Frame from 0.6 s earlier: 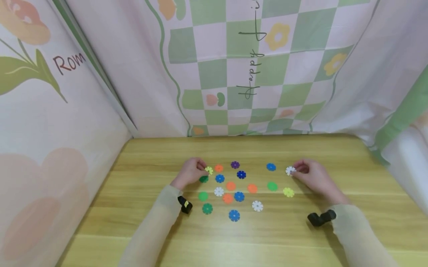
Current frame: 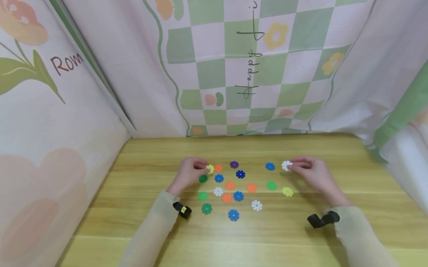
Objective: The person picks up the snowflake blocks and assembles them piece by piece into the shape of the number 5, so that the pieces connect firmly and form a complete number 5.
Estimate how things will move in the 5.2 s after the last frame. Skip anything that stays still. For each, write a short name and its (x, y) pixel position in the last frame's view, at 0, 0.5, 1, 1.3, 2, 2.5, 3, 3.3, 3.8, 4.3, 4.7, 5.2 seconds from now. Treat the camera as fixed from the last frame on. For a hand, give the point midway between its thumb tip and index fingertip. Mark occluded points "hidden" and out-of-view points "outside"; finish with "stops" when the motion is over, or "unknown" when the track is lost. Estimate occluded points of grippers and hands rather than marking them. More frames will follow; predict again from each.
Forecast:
white snowflake block: (287, 165) (270, 168) (251, 174) (248, 174) (243, 179) (242, 179) (246, 178) (253, 176) (254, 176) (254, 175) (254, 176) (250, 176)
yellow snowflake block: (210, 169) (221, 171) (232, 175) (234, 176) (235, 180) (236, 180) (236, 179) (243, 176) (245, 176) (245, 175) stops
light green snowflake block: (203, 196) (203, 196) (203, 196) (203, 196) (203, 196) (203, 196) (203, 196) (203, 196) (203, 196) (203, 196) (205, 196) (214, 184)
left hand: (219, 168) (228, 173) (238, 178) (240, 179) (243, 182) (243, 182) (241, 181) (221, 174) (212, 192) (213, 196) (213, 195) (222, 181)
right hand: (298, 163) (281, 166) (263, 172) (259, 173) (256, 177) (254, 177) (253, 180) (260, 178) stops

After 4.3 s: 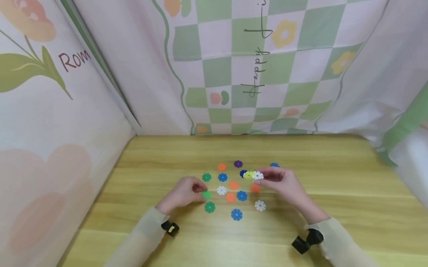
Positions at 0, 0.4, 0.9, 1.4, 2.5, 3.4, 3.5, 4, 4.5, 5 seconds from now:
white snowflake block: (258, 175) (258, 176) (254, 176) (254, 176) (253, 176) (249, 176) (250, 176) (251, 179) (254, 178) (255, 179)
light green snowflake block: (207, 195) (208, 195) (218, 183) (228, 178) (236, 178) stops
left hand: (216, 195) (217, 194) (225, 180) (235, 176) (243, 176) (242, 177) (242, 177) (240, 176) (222, 167) (217, 176)
right hand: (265, 177) (265, 178) (262, 177) (261, 178) (258, 176) (256, 180) (256, 180) (255, 179) (259, 179) (258, 180)

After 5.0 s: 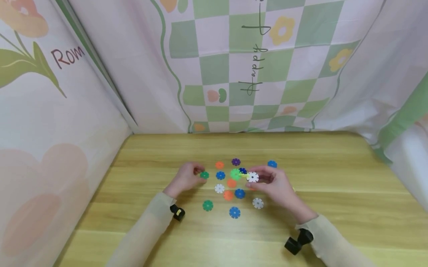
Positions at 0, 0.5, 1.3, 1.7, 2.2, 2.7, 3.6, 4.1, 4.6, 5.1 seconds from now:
light green snowflake block: (235, 174) (236, 174) (238, 173) (238, 173) (237, 175) (237, 178) (237, 178) (237, 179) (239, 180) (240, 183)
dark green snowflake block: (205, 175) (204, 175) (212, 176) (219, 174) (225, 175) (226, 177) (227, 178) (227, 178) (230, 180) (232, 182)
left hand: (215, 175) (214, 176) (220, 176) (227, 176) (232, 177) (233, 179) (233, 180) (235, 180) (238, 182) (240, 184)
right hand: (256, 178) (257, 177) (259, 177) (259, 176) (259, 178) (258, 181) (257, 179) (257, 180) (254, 180) (252, 185)

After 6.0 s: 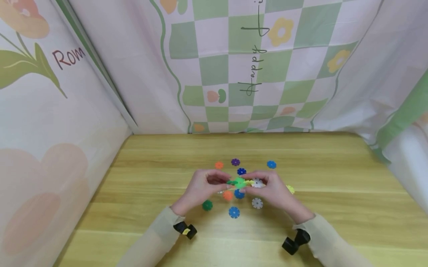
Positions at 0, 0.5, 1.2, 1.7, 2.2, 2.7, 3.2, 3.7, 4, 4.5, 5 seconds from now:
blue snowflake block: (221, 174) (221, 174) (220, 175) (221, 176) (222, 176) (226, 179) (228, 182) stops
left hand: (240, 182) (225, 173) (229, 176) (229, 176) (231, 174) (233, 178) (235, 180) stops

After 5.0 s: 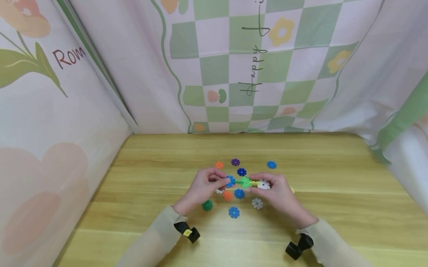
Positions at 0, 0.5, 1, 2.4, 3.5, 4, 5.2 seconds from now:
white snowflake block: (264, 185) (262, 183) (263, 185) (265, 186) (263, 188) hidden (235, 213)
yellow snowflake block: (255, 183) (254, 183) (255, 184) (258, 185) (255, 186) (252, 189) (237, 205)
light green snowflake block: (245, 182) (245, 181) (246, 182) (249, 182) (247, 182) (245, 184) (239, 196)
blue snowflake block: (230, 181) (230, 179) (230, 178) (233, 179) (232, 175) (232, 175) (239, 180)
dark green snowflake block: (207, 205) (207, 205) (207, 205) (207, 203) (223, 182) (224, 179) (228, 181)
left hand: (237, 180) (237, 176) (238, 177) (218, 204) (232, 184) (232, 181) (236, 183)

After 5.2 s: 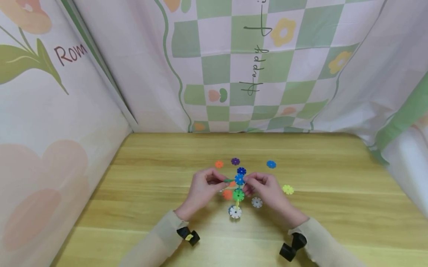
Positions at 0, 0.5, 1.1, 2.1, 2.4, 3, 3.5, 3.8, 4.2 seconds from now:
white snowflake block: (235, 212) (245, 218) (248, 220) (247, 218) (251, 214) (255, 215) stops
yellow snowflake block: (237, 204) (244, 209) (246, 210) (245, 208) (250, 203) (253, 204) stops
light green snowflake block: (239, 195) (243, 199) (244, 200) (244, 198) (249, 195) (251, 196) stops
dark green snowflake block: (239, 187) (242, 190) (242, 191) (242, 189) (247, 187) (250, 187) stops
blue snowflake block: (239, 179) (240, 182) (240, 182) (240, 181) (245, 178) (248, 179) stops
dark green snowflake block: (229, 180) (230, 182) (232, 183) (233, 181) (237, 178) (239, 179) stops
white snowflake block: (220, 189) (220, 189) (220, 189) (220, 189) (220, 189) (219, 188) (219, 186) (222, 185) (226, 183)
left hand: (237, 182) (238, 183) (239, 185) (242, 183) (236, 179) (230, 187) (229, 188) (232, 186) (236, 182)
right hand: (252, 180) (252, 181) (252, 183) (252, 180) (257, 178) (259, 178) stops

